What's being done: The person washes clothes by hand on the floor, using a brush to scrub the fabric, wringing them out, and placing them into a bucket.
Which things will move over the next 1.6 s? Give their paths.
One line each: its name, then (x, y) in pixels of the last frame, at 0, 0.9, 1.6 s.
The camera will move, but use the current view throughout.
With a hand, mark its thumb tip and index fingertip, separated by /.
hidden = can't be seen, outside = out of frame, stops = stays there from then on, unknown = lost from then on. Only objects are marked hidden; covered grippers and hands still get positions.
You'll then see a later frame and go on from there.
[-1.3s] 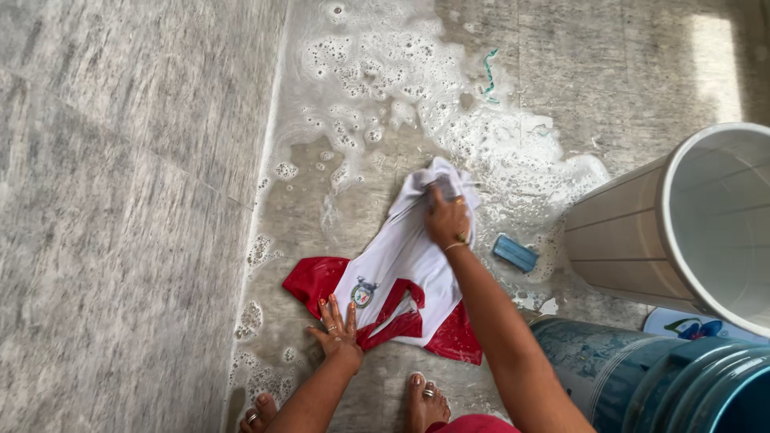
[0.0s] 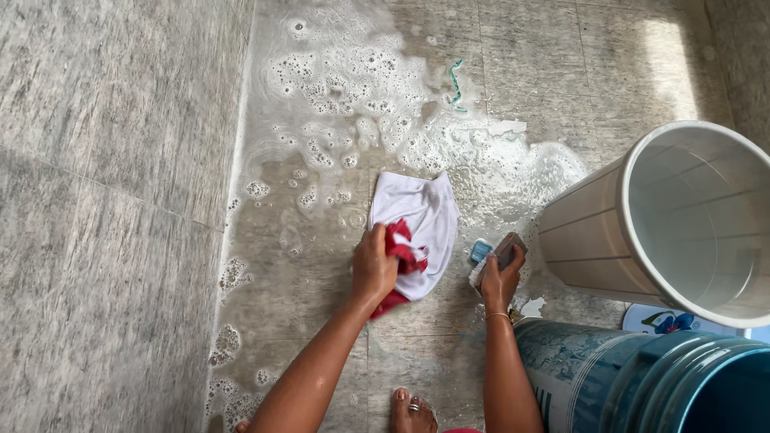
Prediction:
white and red shirt: (413, 238) (400, 254) (402, 262)
wooden scrub brush: (498, 260) (451, 256) (448, 251)
left hand: (388, 256)/(385, 232) (372, 295)/(360, 278) (400, 319)/(392, 317)
right hand: (490, 254)/(516, 245) (445, 253)/(466, 236) (439, 254)/(460, 228)

